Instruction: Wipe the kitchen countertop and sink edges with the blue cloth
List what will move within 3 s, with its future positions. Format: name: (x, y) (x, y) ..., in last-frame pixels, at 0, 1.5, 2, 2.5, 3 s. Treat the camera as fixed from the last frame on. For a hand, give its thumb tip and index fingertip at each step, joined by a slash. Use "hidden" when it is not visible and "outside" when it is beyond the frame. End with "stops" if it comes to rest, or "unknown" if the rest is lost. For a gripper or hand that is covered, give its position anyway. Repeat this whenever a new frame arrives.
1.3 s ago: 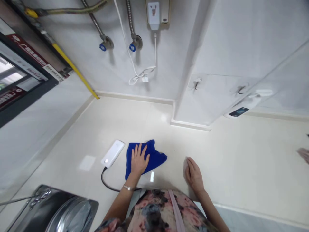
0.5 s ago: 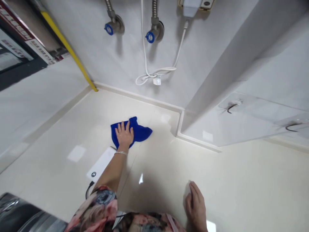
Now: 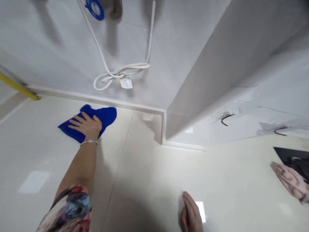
blue cloth: (88, 122) (176, 213) (168, 229) (116, 203) (156, 218)
left hand: (96, 116)/(83, 113) (190, 223)/(192, 209) (174, 227)/(177, 209) (120, 197)/(116, 182) (164, 212)/(158, 192)
right hand: (185, 209)/(184, 197) (213, 212)/(209, 199) (206, 224)/(204, 213) (202, 222)/(199, 210) outside/(225, 223)

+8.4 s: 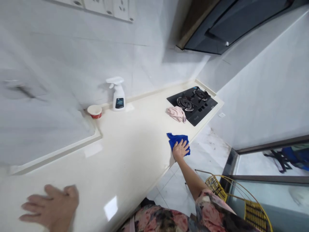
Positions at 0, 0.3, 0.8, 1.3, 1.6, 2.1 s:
blue cloth: (179, 143) (141, 162) (87, 207) (23, 214) outside hidden
left hand: (67, 187)/(50, 187) (63, 192)/(49, 190) outside outside outside unknown
right hand: (178, 142)/(183, 139) (131, 160)/(135, 150) (68, 223)/(69, 202) outside outside unknown

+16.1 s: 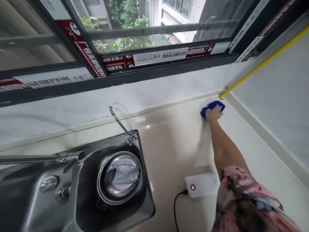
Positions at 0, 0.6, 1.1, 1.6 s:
blue cloth: (212, 108) (161, 115) (150, 129) (154, 134)
right hand: (194, 109)/(189, 105) (157, 120)/(156, 113) (150, 133)/(147, 124) (153, 141)/(151, 130)

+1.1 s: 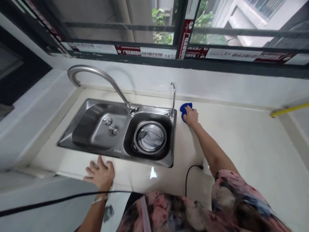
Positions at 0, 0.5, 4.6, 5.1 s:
blue cloth: (186, 111) (188, 117) (149, 102) (130, 99)
right hand: (186, 114)/(185, 107) (185, 121)/(187, 113) (147, 102)/(150, 97) (133, 102)/(130, 97)

